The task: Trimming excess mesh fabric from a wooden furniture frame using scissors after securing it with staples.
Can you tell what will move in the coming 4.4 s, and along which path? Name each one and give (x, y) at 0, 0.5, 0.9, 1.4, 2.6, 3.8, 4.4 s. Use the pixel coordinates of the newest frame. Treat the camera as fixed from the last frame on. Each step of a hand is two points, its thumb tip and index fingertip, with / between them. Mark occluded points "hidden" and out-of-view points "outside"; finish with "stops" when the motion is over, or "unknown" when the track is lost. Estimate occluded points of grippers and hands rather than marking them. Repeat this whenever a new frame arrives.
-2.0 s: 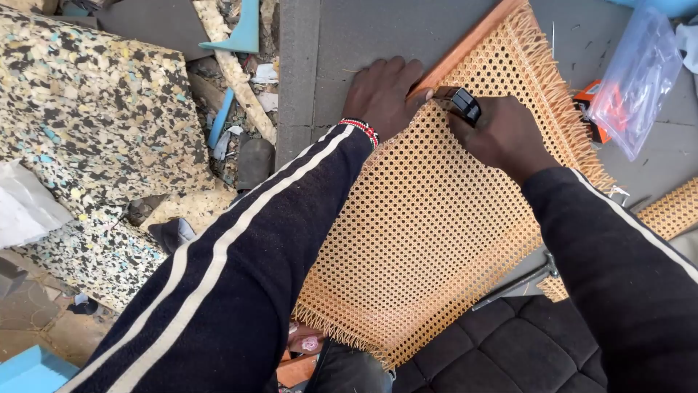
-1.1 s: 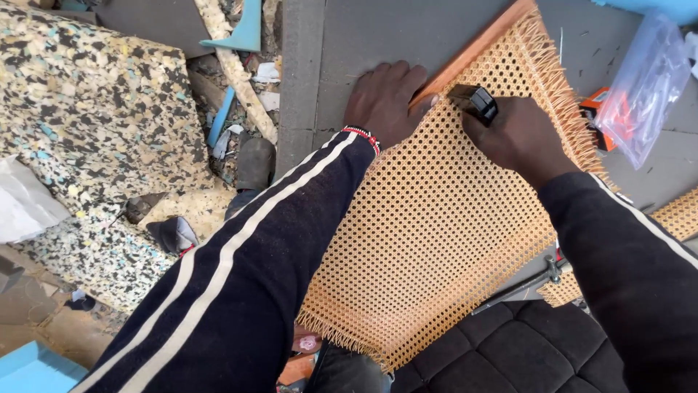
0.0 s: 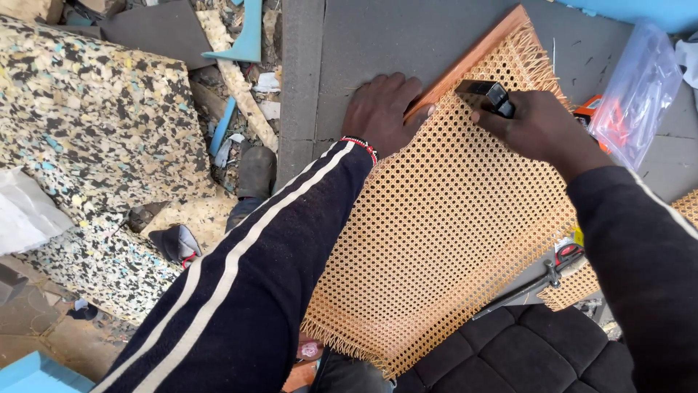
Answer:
black and orange staple gun: (487, 97) (484, 87) (485, 92) (473, 99) (465, 105) (461, 114) (460, 112)
left hand: (427, 108)/(415, 96) (425, 110)/(412, 99) (423, 111)/(412, 100) (424, 110)/(411, 101) (424, 110)/(413, 100) (412, 97)/(408, 107) (413, 97)/(409, 105)
right hand: (475, 118)/(504, 131) (486, 98)/(507, 95) (493, 104)/(518, 100) (483, 108)/(507, 107) (481, 115)/(498, 110) (482, 120)/(499, 121) (470, 127)/(494, 123)

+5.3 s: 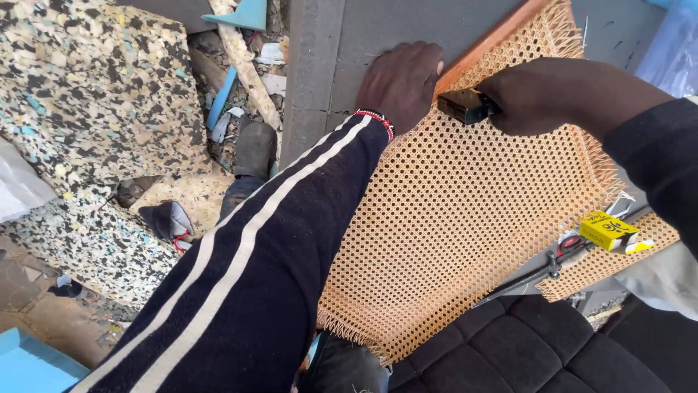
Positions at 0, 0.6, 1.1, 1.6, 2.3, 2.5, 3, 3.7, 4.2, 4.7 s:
wooden frame with cane mesh: (452, 183) (451, 183) (449, 185) (449, 183) (450, 185) (450, 184) (453, 185) (450, 179) (438, 170) (461, 171)
black and orange staple gun: (467, 106) (466, 104) (467, 96) (463, 109) (462, 108) (463, 109) (469, 114) (421, 155) (415, 159) (422, 142)
left hand: (432, 66)/(431, 75) (431, 66)/(429, 75) (432, 63)/(428, 74) (432, 64)/(426, 75) (427, 66)/(428, 73) (427, 67)/(428, 72) (428, 64)/(426, 74) (426, 60)/(435, 52) (463, 125)/(424, 73) (458, 134)/(415, 84)
right hand: (500, 117)/(501, 114) (486, 116)/(501, 102) (469, 111)/(496, 72) (477, 115)/(491, 93) (470, 120)/(486, 105) (471, 122)/(482, 106) (484, 134)/(492, 110) (421, 131)/(418, 147) (425, 139)/(414, 155) (433, 139)/(416, 152)

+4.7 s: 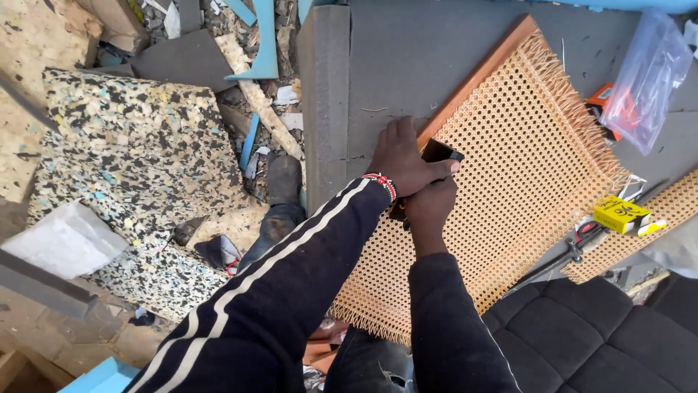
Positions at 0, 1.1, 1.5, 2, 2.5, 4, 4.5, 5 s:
wooden frame with cane mesh: (464, 196) (469, 194) (469, 200) (475, 197) (475, 200) (471, 199) (480, 205) (481, 199)
black and orange staple gun: (429, 172) (423, 178) (447, 195) (451, 161) (447, 159) (512, 88) (509, 89) (495, 87)
left hand: (457, 169)/(415, 126) (455, 182)/(415, 123) (453, 191)/(412, 122) (466, 169)/(414, 121) (464, 169)/(418, 121) (482, 69)/(472, 64) (531, 95)/(477, 66) (525, 86)/(470, 72)
right hand: (437, 170)/(424, 181) (400, 180)/(393, 187) (436, 203)/(435, 207) (443, 178)/(449, 183) (444, 170)/(452, 180) (506, 108)/(522, 108) (504, 103)/(521, 92) (504, 104)/(521, 94)

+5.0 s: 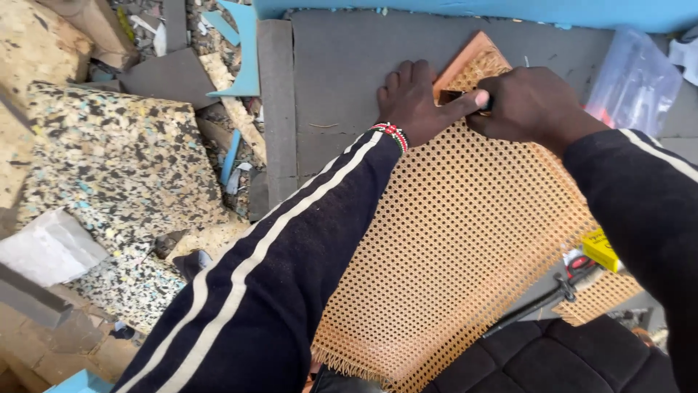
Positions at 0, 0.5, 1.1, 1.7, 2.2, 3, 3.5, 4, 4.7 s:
wooden frame with cane mesh: (442, 222) (441, 222) (441, 223) (446, 221) (457, 222) (456, 227) (454, 224) (453, 224) (448, 220)
black and orange staple gun: (464, 102) (475, 107) (466, 102) (481, 117) (488, 131) (454, 136) (449, 132) (450, 135) (458, 120)
left hand: (482, 97)/(432, 84) (445, 76)/(427, 94) (474, 106)/(434, 89) (446, 66)/(432, 83) (461, 77)/(437, 73) (449, 72)/(440, 75) (497, 90)/(430, 54) (491, 83)/(438, 61) (463, 33)/(441, 76)
right hand: (472, 119)/(492, 110) (480, 122)/(503, 109) (475, 113)/(497, 109) (490, 133)/(507, 123) (472, 117)/(489, 144) (450, 108)/(440, 135) (454, 113)/(441, 134) (449, 116)/(440, 136) (454, 92)/(442, 117)

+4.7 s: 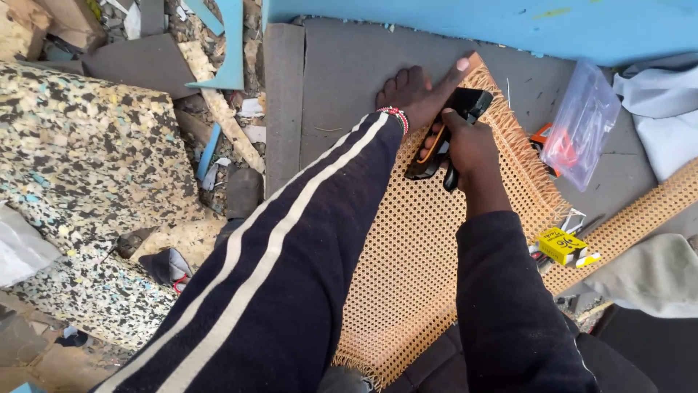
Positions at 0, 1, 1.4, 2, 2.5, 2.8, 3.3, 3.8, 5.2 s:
wooden frame with cane mesh: (438, 222) (439, 219) (438, 222) (447, 228) (456, 220) (455, 218) (436, 222) (395, 223) (424, 225)
black and orange staple gun: (447, 133) (465, 132) (461, 125) (456, 128) (456, 124) (458, 122) (489, 193) (495, 282) (493, 284)
black-handled claw hammer: (499, 293) (499, 293) (499, 293) (499, 293) (499, 293) (499, 293) (499, 293) (499, 293) (475, 114)
left hand: (464, 63)/(433, 92) (463, 65)/(433, 92) (463, 64)/(432, 92) (515, 76)/(425, 72) (521, 71)/(424, 69) (513, 77)/(423, 65) (482, 51)/(412, 70) (422, 94)/(403, 77) (419, 112)/(419, 93)
right hand: (444, 109)/(433, 130) (460, 107)/(448, 124) (456, 105)/(446, 122) (464, 115)/(460, 123) (454, 117)/(445, 122) (455, 110)/(450, 126) (476, 178)/(468, 197) (490, 281)/(487, 303) (468, 135)/(446, 153)

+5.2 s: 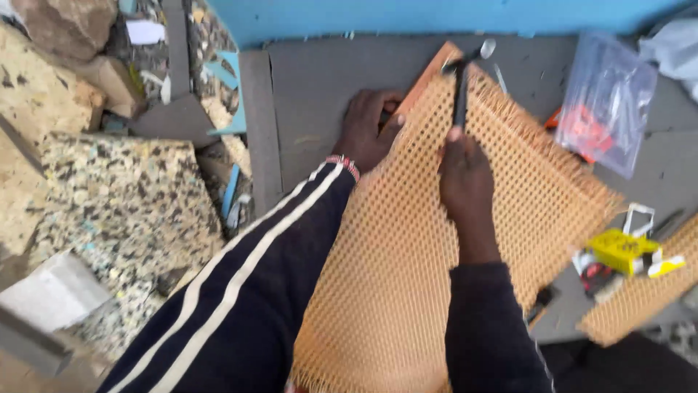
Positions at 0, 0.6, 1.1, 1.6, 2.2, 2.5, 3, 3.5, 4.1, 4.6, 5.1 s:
wooden frame with cane mesh: (431, 240) (431, 241) (429, 240) (424, 242) (432, 242) (439, 239) (438, 243) (423, 238) (370, 229) (364, 239) (368, 249)
black-handled claw hammer: (460, 107) (503, 81) (500, 100) (446, 139) (482, 222) (579, 339) (563, 317) stops
red and black scissors: (598, 275) (598, 275) (598, 275) (598, 275) (598, 275) (598, 275) (598, 275) (598, 275) (598, 275) (598, 275) (595, 249)
left hand: (404, 118)/(401, 99) (398, 118)/(396, 107) (401, 115)/(400, 101) (391, 112)/(395, 105) (388, 108)/(394, 99) (401, 110)/(391, 102) (413, 114)/(393, 101) (403, 83)/(363, 81) (508, 147)/(495, 115) (483, 174)/(470, 144) (490, 189)/(483, 158)
right hand: (457, 130)/(441, 157) (484, 127)/(470, 137) (498, 135)/(464, 156) (452, 154)/(426, 178) (480, 238)/(458, 243) (555, 346)/(545, 348) (540, 341)/(551, 340) (477, 348)/(472, 327) (287, 341)/(297, 358) (567, 363)/(539, 353) (587, 252)/(597, 257)

